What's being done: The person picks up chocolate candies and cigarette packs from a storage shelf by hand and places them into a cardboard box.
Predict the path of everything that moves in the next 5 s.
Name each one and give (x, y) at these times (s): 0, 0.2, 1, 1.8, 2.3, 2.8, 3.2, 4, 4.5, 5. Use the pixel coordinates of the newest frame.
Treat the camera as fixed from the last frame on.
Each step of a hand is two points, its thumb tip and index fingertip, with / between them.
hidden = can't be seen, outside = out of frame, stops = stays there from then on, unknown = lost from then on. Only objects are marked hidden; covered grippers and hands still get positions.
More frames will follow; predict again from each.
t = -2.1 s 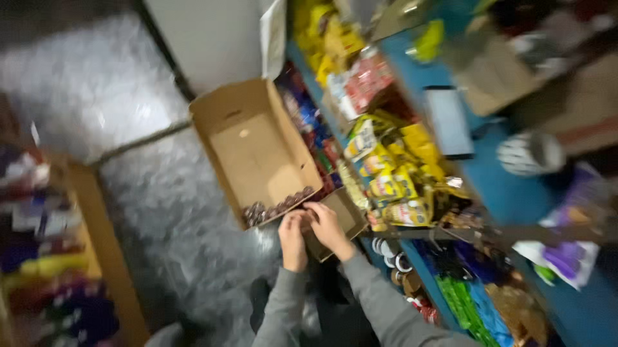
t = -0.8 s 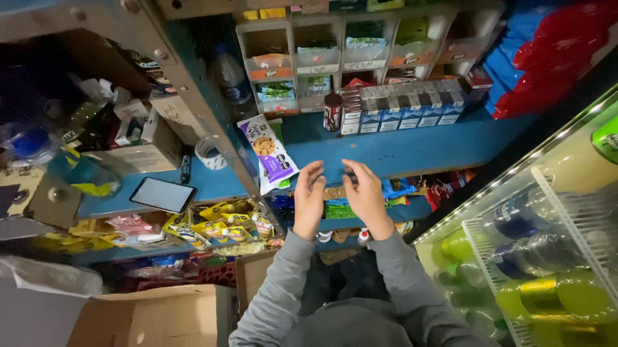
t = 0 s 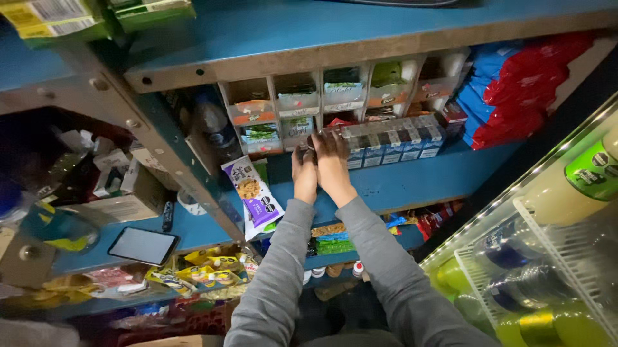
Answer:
brown wrapped chocolate candy stack: (308, 151) (310, 151) (308, 174) (236, 261) outside outside outside outside hidden hidden
left hand: (311, 147)/(298, 141) (312, 150)/(303, 145) (311, 180)/(300, 170) (213, 305)/(205, 279) outside outside outside outside outside (202, 341)/(211, 333)
right hand: (313, 146)/(314, 129) (314, 151)/(309, 135) (309, 182)/(305, 169) (220, 291)/(219, 263) outside outside outside outside outside (211, 335)/(198, 334)

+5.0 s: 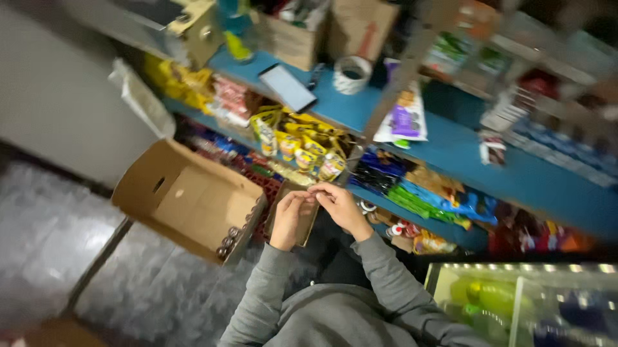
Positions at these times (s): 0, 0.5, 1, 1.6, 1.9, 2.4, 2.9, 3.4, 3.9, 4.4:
blue cigarette carton: (565, 154) (565, 154) (565, 154) (565, 154) (565, 154) (580, 145) (584, 156) (596, 175) (431, 189) (235, 190)
left hand: (302, 195)/(311, 194) (368, 202)/(378, 202) (411, 207)/(420, 208) (461, 192)/(470, 194) (500, 171)/(510, 162) (525, 140)/(525, 117) (538, 142)/(531, 121) (530, 164)/(530, 135) (360, 191)/(343, 169) (187, 237)/(149, 232)
right hand: (317, 195)/(308, 188) (403, 210)/(397, 199) (450, 223)/(443, 211) (502, 222)/(497, 208) (548, 208)/(548, 194) outside outside outside (488, 210)/(526, 199) (281, 171)/(299, 146)

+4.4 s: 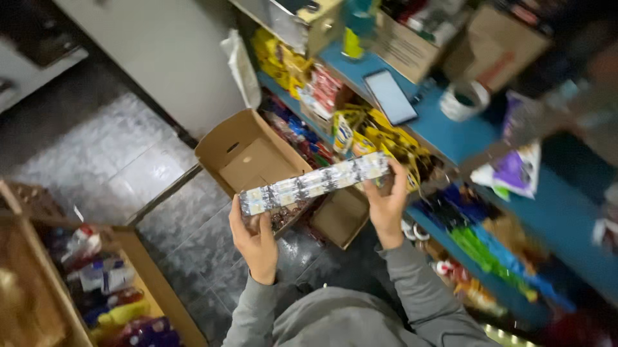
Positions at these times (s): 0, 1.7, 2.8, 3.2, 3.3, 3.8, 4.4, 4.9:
blue cigarette carton: (315, 185) (278, 202) (284, 194) stops
left hand: (262, 214)/(233, 199) (261, 213)/(263, 215) (362, 185)/(368, 178) (423, 214)/(432, 213) (442, 222)/(451, 222) (599, 201)/(607, 179) outside outside
right hand: (366, 182)/(390, 162) (284, 184)/(285, 185) (370, 186)/(367, 178) (441, 210)/(442, 200) (461, 219)/(463, 208) outside outside outside

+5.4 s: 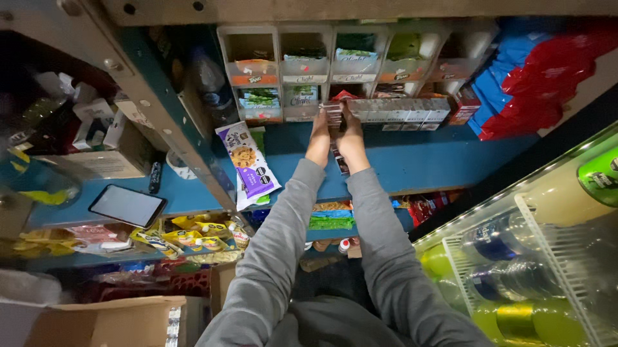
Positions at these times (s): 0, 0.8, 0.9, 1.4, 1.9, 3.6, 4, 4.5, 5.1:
stack of red and white cigarette packs: (333, 116) (300, 182) (268, 220) outside outside outside stops
left hand: (322, 100)/(316, 97) (282, 224)/(271, 177) (248, 278)/(228, 223) outside outside outside outside (134, 333)/(134, 320) (228, 279)/(235, 270)
right hand: (325, 124)/(335, 103) (291, 208)/(312, 171) (264, 247)/(280, 205) outside outside outside outside (130, 331)/(117, 331) (244, 282)/(231, 276)

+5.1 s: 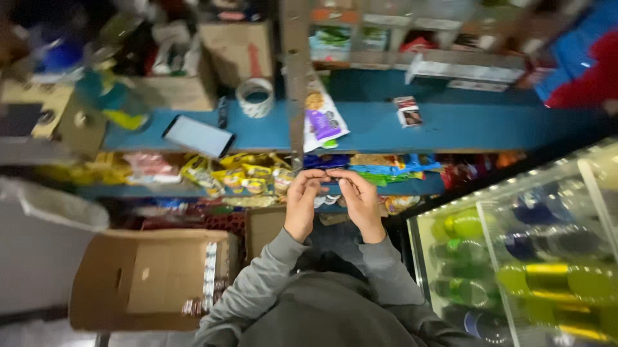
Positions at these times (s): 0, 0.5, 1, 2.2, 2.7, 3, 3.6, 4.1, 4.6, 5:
silver-white cigarette carton: (467, 67) (467, 67) (469, 61) (356, 169) (174, 239) (131, 282) (179, 265) (190, 267) stops
left hand: (319, 180)/(325, 173) (396, 141)/(405, 129) (437, 66)/(420, 49) (305, 212)/(272, 195) (143, 312)/(100, 328) outside (167, 302)/(150, 314) (192, 296)/(184, 299) (193, 297)/(184, 298) (189, 300)/(183, 297)
right hand: (341, 180)/(329, 174) (453, 144)/(449, 133) (514, 63)/(526, 61) (401, 169)/(440, 152) (208, 214)/(216, 182) (143, 247)/(147, 224) (173, 238)/(176, 227) (179, 248)/(175, 247) stops

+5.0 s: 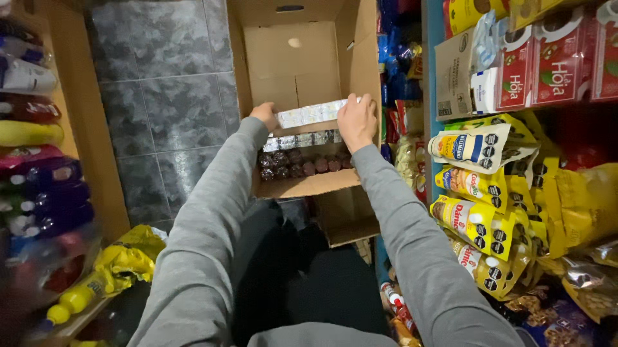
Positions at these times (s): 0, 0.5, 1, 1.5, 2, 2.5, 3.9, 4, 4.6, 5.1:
left hand: (276, 123)/(277, 113) (278, 132)/(276, 130) (287, 128)/(286, 120) (389, 210)/(407, 205) outside outside outside outside outside outside
right hand: (346, 108)/(351, 104) (338, 122)/(345, 111) (338, 131)/(340, 125) (415, 224)/(419, 205) outside outside outside outside outside outside

